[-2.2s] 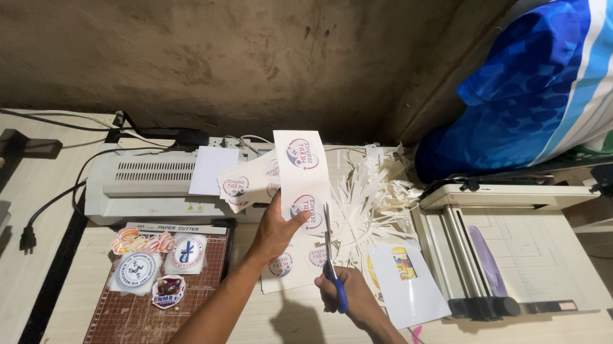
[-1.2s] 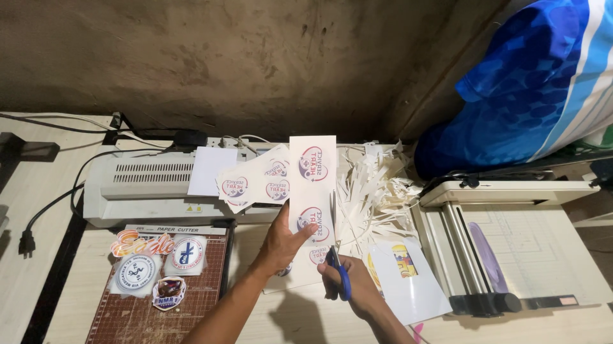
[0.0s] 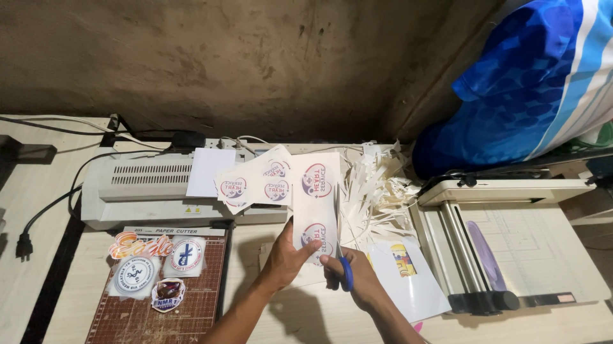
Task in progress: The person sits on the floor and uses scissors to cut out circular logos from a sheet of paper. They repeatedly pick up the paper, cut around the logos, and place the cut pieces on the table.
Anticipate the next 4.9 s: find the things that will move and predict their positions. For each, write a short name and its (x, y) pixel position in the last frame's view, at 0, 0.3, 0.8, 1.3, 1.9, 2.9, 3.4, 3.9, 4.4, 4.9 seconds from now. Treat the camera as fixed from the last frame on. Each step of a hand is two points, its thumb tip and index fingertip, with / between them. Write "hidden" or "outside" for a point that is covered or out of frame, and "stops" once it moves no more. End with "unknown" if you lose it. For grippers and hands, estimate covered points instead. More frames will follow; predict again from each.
blue-handled scissors: (340, 248) (343, 248) (352, 241) (358, 238) (361, 240) (383, 222) (338, 247) (322, 262) stops
paper strip with two heart logos: (315, 207) (318, 208) (328, 218) (337, 222) (340, 223) (315, 230) (272, 225) (269, 218) stops
left hand: (320, 242)/(312, 217) (322, 244)/(314, 215) (330, 254)/(325, 226) (338, 257)/(334, 229) (340, 257)/(339, 232) (299, 240)/(308, 232) (310, 230)/(305, 222) (309, 224)/(305, 213) (310, 221)/(307, 210) (313, 222)/(312, 212)
right hand: (322, 256)/(329, 269) (322, 256)/(329, 269) (334, 245)/(333, 254) (341, 241)/(337, 246) (343, 241)/(340, 248) (362, 232)/(366, 231) (320, 262)/(321, 264) (308, 283)/(313, 287) (309, 285)/(312, 287) (311, 279)/(318, 288)

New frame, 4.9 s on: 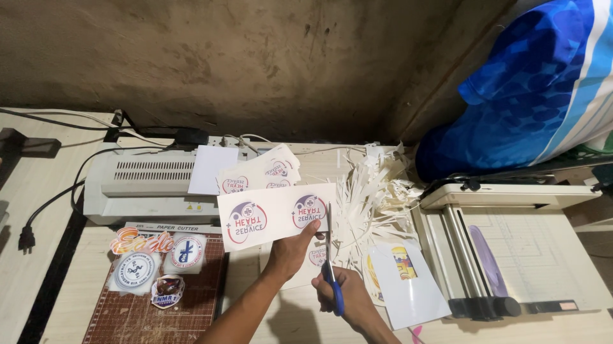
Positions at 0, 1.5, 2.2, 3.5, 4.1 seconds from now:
blue-handled scissors: (329, 260) (372, 230) (329, 261) (338, 249) (339, 250)
paper strip with two heart logos: (277, 216) (334, 207) (305, 181) (323, 193) (323, 195)
left hand: (317, 223)/(316, 212) (332, 241)/(335, 229) (313, 214)/(308, 198) (323, 230)/(319, 205) (323, 233)/(320, 207)
right hand: (313, 279)/(320, 289) (348, 244)/(350, 247) (314, 283)/(318, 288) (322, 265)/(325, 274) (320, 264)/(327, 277)

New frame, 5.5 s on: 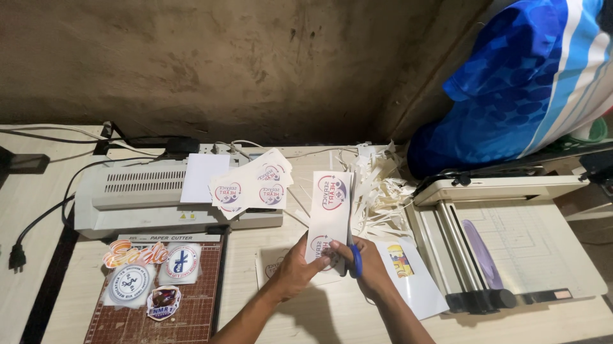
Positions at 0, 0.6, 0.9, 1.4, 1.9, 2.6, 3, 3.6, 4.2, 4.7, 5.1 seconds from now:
blue-handled scissors: (351, 241) (357, 233) (387, 214) (363, 229) (356, 258) (318, 255) (311, 245) (354, 237) (353, 256) (346, 255) (358, 253)
paper strip with two heart logos: (329, 219) (337, 220) (336, 243) (300, 232) (246, 186) stops
paper strip with two heart logos: (271, 264) (271, 264) (271, 264) (271, 264) (271, 264) (271, 264) (271, 264) (268, 237) (280, 248) (275, 245) (268, 249)
pile of white paper trimmings: (375, 199) (375, 199) (375, 199) (375, 199) (375, 199) (375, 199) (337, 198) (354, 197) (359, 196) stops
left hand: (328, 259)/(328, 237) (336, 255)/(336, 228) (325, 278)/(323, 247) (269, 233)/(269, 229) (223, 188)/(216, 181) (290, 293)/(291, 275) (285, 287)/(291, 274) (281, 278)/(284, 283) (282, 266)/(282, 270) (281, 266)/(280, 271) (287, 267)/(280, 270)
right hand: (334, 243)/(329, 249) (341, 239)/(341, 246) (363, 227)/(366, 229) (345, 242)/(346, 244) (343, 268)/(343, 273) (311, 272)/(312, 265) (308, 258)/(307, 248) (344, 250)/(346, 246) (341, 270)/(343, 269) (343, 265)/(339, 263) (343, 261)/(346, 266)

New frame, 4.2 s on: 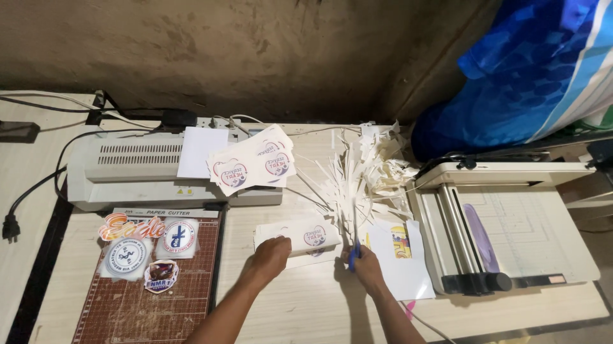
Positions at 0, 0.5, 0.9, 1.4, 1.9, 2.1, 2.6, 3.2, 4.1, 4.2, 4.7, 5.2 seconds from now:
blue-handled scissors: (355, 241) (349, 240) (361, 238) (344, 231) (353, 228) (374, 216) (336, 230) (319, 245) (333, 236) (336, 234) (348, 228) (373, 215)
paper strip with two heart logos: (297, 238) (299, 238) (296, 239) (295, 238) (301, 234) (311, 211) (262, 208) (254, 199) (283, 197) (290, 199) (311, 190) (332, 196)
left hand: (284, 249)/(283, 253) (284, 248)/(282, 254) (290, 250)/(283, 252) (290, 255)/(281, 253) (277, 243)/(271, 233) (253, 233)/(257, 226) (309, 219)/(305, 213) (309, 205)/(305, 195) (323, 211)/(321, 204) (327, 214)/(325, 205) (341, 209)/(340, 204) (324, 236)/(334, 219)
right hand: (343, 254)/(345, 253) (345, 249)/(341, 247) (346, 245)/(348, 250) (330, 240)/(333, 248) (341, 236)/(342, 235) (356, 226)/(358, 227) (320, 242)/(318, 244) (303, 267)/(307, 270) (316, 251)/(322, 261) (320, 249)/(323, 257) (332, 239)/(338, 252) (351, 230)/(352, 231)

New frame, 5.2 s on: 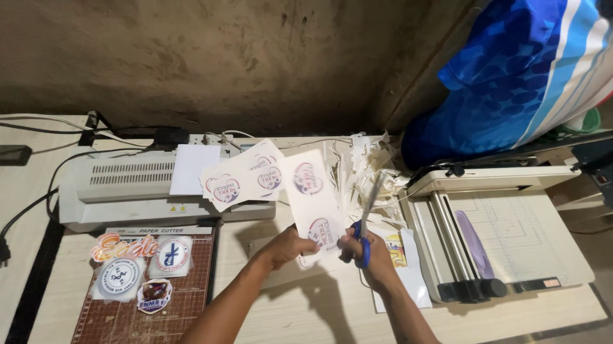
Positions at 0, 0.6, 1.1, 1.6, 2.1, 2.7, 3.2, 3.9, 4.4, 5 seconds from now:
blue-handled scissors: (364, 222) (329, 245) (317, 250) (318, 249) (321, 247) (326, 239) (332, 237) (335, 234) (343, 225) (341, 225)
paper strip with two heart logos: (312, 205) (288, 177) (290, 170) (291, 169) (297, 173) (303, 181) (310, 189) (310, 194) (318, 206) (319, 210)
left hand: (317, 245)/(326, 227) (292, 214)/(290, 209) (294, 207)/(290, 198) (295, 206)/(293, 198) (300, 210)/(297, 194) (306, 217)/(301, 200) (309, 226)/(306, 210) (313, 232)/(311, 215) (318, 245)/(318, 225) (318, 246)/(319, 229)
right hand: (343, 237)/(344, 238) (313, 265)/(313, 262) (303, 271)/(306, 274) (305, 269)/(308, 274) (304, 266)/(311, 275) (309, 254)/(316, 265) (315, 248)/(322, 261) (316, 241)/(322, 254) (325, 229)/(320, 233) (322, 229)/(320, 234)

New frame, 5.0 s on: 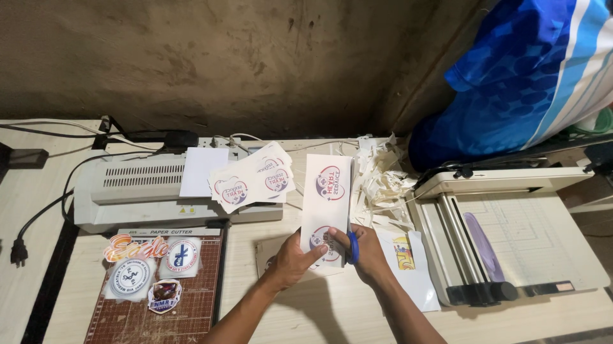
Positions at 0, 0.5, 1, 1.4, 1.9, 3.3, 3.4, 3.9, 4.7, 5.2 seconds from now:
blue-handled scissors: (350, 226) (352, 224) (382, 213) (360, 219) (327, 254) (337, 245) (339, 245) (369, 229) (329, 256) (330, 254)
paper strip with two heart logos: (327, 210) (327, 212) (317, 236) (291, 227) (274, 206) (291, 216) (292, 215) (311, 216) (300, 177) (306, 179)
left hand: (327, 246)/(328, 229) (324, 248)/(326, 229) (287, 240)/(289, 221) (327, 240)/(318, 224) (310, 211)/(305, 201) (325, 226)/(323, 218) (326, 226)/(323, 217) (320, 245)/(329, 232) (305, 210)/(301, 196) (310, 212)/(307, 198)
right hand: (330, 230)/(328, 235) (333, 228)/(334, 238) (361, 231)/(366, 230) (337, 234)/(342, 237) (312, 278)/(316, 281) (320, 260)/(327, 271) (321, 259)/(328, 272) (347, 244)/(347, 241) (314, 279)/(317, 280) (316, 276)/(319, 280)

